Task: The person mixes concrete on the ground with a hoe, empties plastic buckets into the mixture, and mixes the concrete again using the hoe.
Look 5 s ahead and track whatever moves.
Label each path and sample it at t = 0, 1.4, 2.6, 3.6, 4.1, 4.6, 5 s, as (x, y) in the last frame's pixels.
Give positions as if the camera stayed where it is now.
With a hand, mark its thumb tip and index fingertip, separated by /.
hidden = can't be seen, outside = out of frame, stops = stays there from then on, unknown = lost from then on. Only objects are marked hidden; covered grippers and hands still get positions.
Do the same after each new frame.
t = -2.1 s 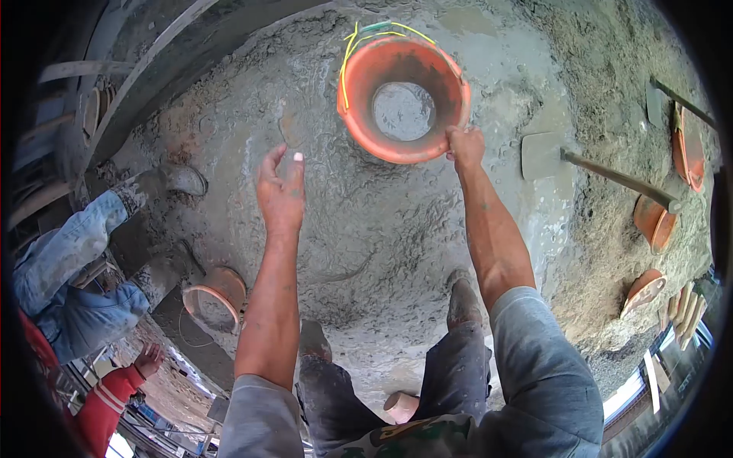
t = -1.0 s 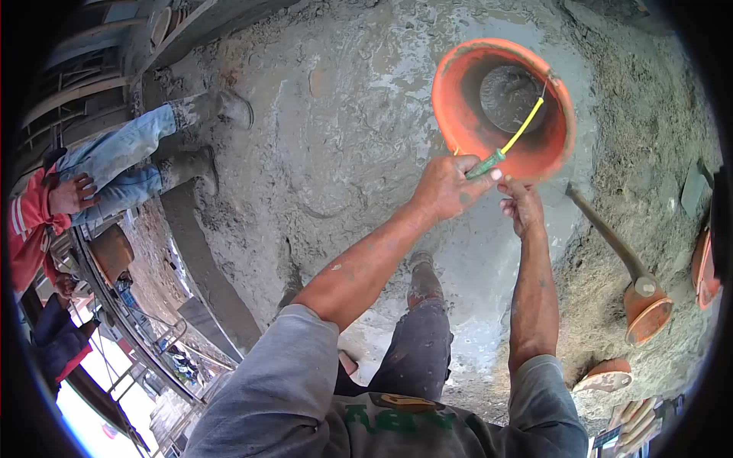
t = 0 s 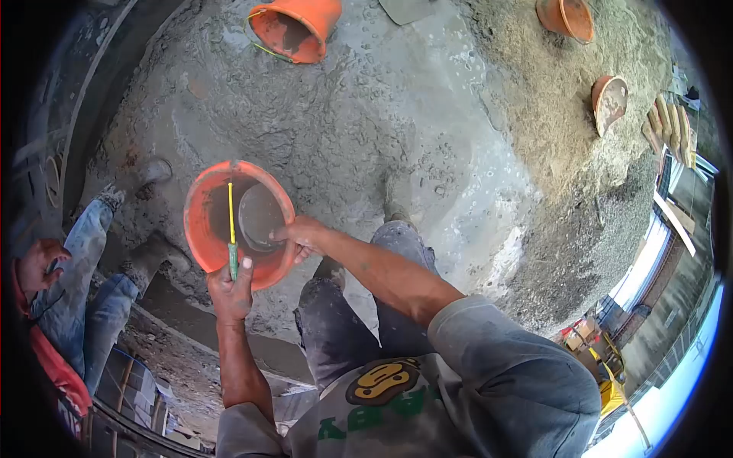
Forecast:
orange bucket with yellow and green handle: (240, 224) (325, 160) (191, 280) hidden hidden hidden hidden
orange bucket with yellow and green handle: (295, 27) (295, 27) (295, 27) (453, 88) (381, 90) (223, 196) (180, 278)
left hand: (247, 257)/(240, 285) (296, 223)/(293, 235) (194, 291)/(184, 285) (414, 82)/(411, 95) (345, 141)/(345, 154) (220, 266)/(229, 275) (174, 308)/(184, 309)
right hand: (277, 239)/(284, 239) (346, 200)/(358, 175) (338, 180)/(350, 169) (469, 123)/(477, 113) (393, 126)/(404, 102) (253, 228)/(252, 204) (223, 279)/(225, 272)

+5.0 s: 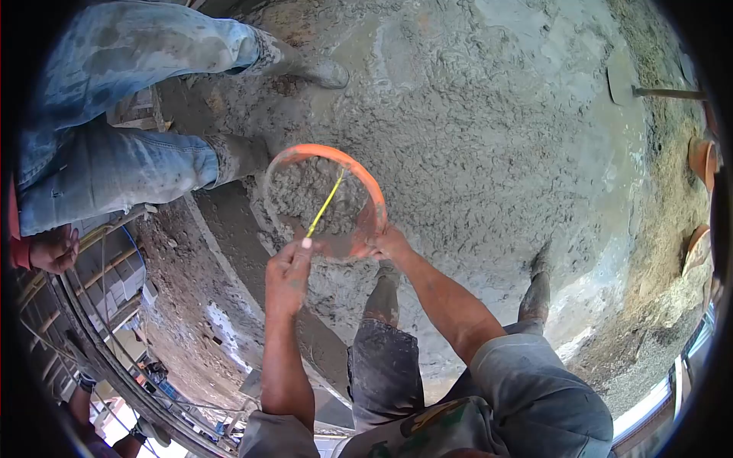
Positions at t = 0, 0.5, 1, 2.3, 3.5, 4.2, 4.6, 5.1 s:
orange bucket with yellow and green handle: (325, 203) (306, 232) (366, 324) hidden hidden hidden hidden hidden
worn pink bucket with wire handle: (486, 368) (486, 368) (486, 368) (517, 276) (529, 123) (531, 161) (511, 168) (521, 174)
cement-stained orange bucket: (702, 163) (702, 163) (702, 163) (702, 163) (702, 163) (700, 161) (700, 163) (632, 111)
left hand: (309, 241)/(315, 251) (268, 248)/(273, 251) (438, 243)/(426, 235) (581, 262)/(574, 236) (614, 90)/(612, 102) (596, 129)/(596, 148) (591, 142)/(590, 160) (588, 164)/(588, 179)
right hand: (370, 241)/(370, 232) (551, 285)/(555, 280) (507, 387)/(508, 379) (562, 343)/(561, 340) (684, 132)/(682, 134) (696, 175)/(695, 168) (692, 166)/(691, 153) (644, 103)/(641, 105)

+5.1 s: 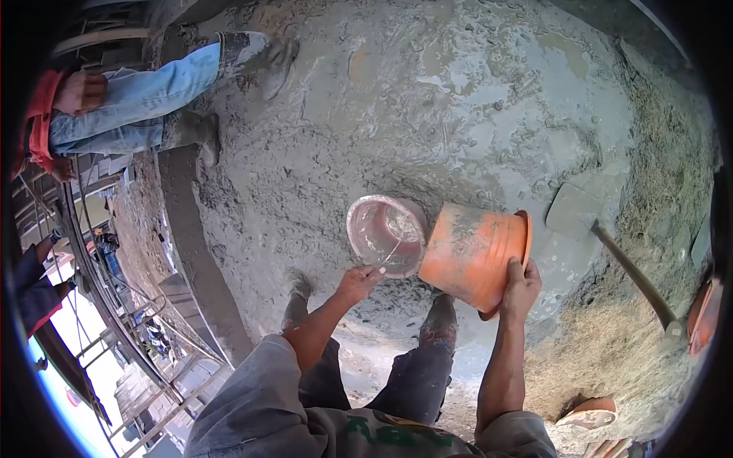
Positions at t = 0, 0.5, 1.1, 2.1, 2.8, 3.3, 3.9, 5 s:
worn pink bucket with wire handle: (387, 236) (327, 240) (329, 256) (398, 165) (292, 266) (279, 178) (348, 146) (312, 272)
cement-stained orange bucket: (476, 258) (294, 97) (300, 101) stops
left hand: (383, 271)/(377, 283) (298, 255)/(307, 264) (289, 274)/(291, 267) (343, 224)/(343, 237) (258, 279)/(263, 281) (144, 238)/(157, 235) (264, 185)/(280, 189) (283, 286)/(296, 289)
right hand: (516, 258)/(512, 258) (310, 138)/(303, 128) (352, 225)/(356, 240) (383, 137)/(400, 142) (307, 243)/(297, 247) (262, 146)/(246, 149) (301, 116)/(342, 106) (301, 250)/(330, 242)

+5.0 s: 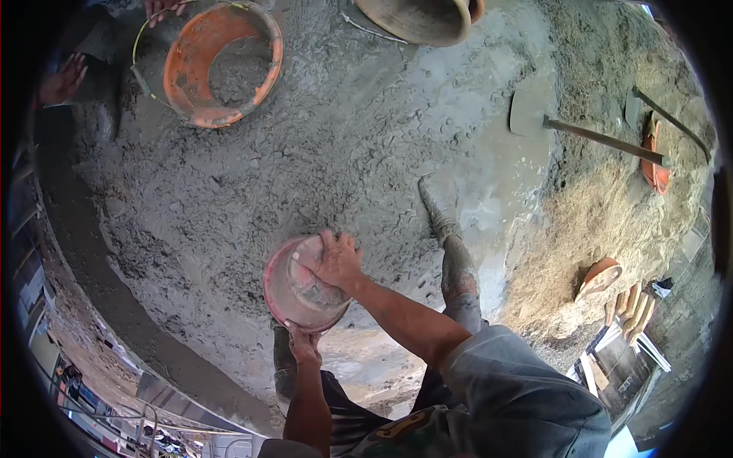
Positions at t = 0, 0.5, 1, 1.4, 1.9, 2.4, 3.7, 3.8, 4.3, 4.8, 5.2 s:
worn pink bucket with wire handle: (308, 284) (498, 94) (507, 32) stops
hoe with wooden handle: (584, 134) (584, 134) (570, 190) (527, 200) (453, 162) (320, 281) (136, 175) (148, 152) (420, 250) (420, 237) (291, 291)
left hand: (287, 320)/(299, 315) (569, 103)/(550, 104) (529, 105)/(506, 89) (523, 307)/(497, 291) (420, 271)/(403, 261) (311, 386)/(306, 381) (85, 322)/(86, 309) (92, 291)/(93, 278) (301, 329)/(292, 319) (386, 325)/(370, 325) (241, 388)/(226, 389)
right hand: (300, 259)/(325, 233) (562, 124)/(539, 129) (562, 181)/(563, 182) (510, 200)/(521, 198) (462, 94)/(466, 100) (331, 212)/(335, 214) (119, 148)/(149, 139) (127, 133)/(159, 129) (453, 226)/(461, 225) (451, 172)/(449, 179) (310, 253)/(315, 254)

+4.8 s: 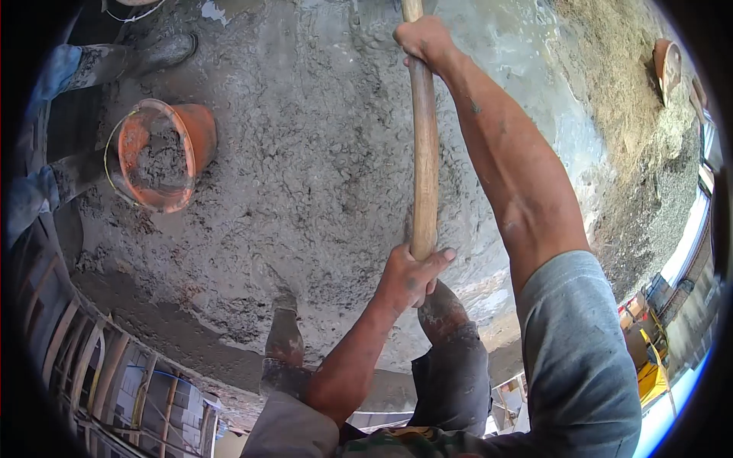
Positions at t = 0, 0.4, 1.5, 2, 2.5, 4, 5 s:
hoe with wooden handle: (424, 120) (343, 271) (245, 269) (508, 184) (360, 290) (567, 207) (297, 344)
left hand: (452, 253)/(437, 262) (336, 398)/(326, 403) (193, 356)/(185, 346) (475, 283)/(463, 278) (339, 409)/(329, 407) (528, 273)/(518, 266) (282, 435)/(277, 427)
right hand: (403, 33)/(411, 41) (351, 220)/(362, 217) (201, 313)/(217, 283) (520, 114)/(521, 118) (368, 226)/(368, 227) (582, 163)/(581, 165) (306, 290)/(303, 292)

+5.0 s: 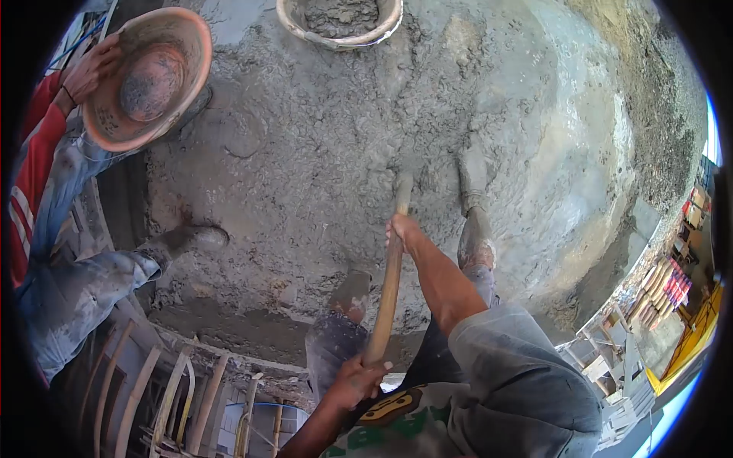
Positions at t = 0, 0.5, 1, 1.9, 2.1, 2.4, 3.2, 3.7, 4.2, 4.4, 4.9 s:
hoe with wooden handle: (393, 261) (427, 254) (373, 69) (252, 121) (286, 180) (347, 252) (442, 260) (376, 58) (238, 188) (251, 223) (389, 265)
left hand: (397, 359)/(390, 358) (439, 396)/(436, 372) (353, 263)/(343, 263) (305, 199)/(309, 205) (349, 277)/(351, 281) (392, 344)/(397, 346) unknown
right hand: (388, 221)/(386, 224) (407, 173)/(408, 177) (352, 57)/(367, 48) (229, 84)/(240, 80) (260, 143)/(272, 140) (328, 211)/(339, 205) (366, 122)/(364, 122) (332, 40)/(350, 22) (223, 145)/(230, 144) (227, 191)/(239, 183) (370, 231)/(380, 228)

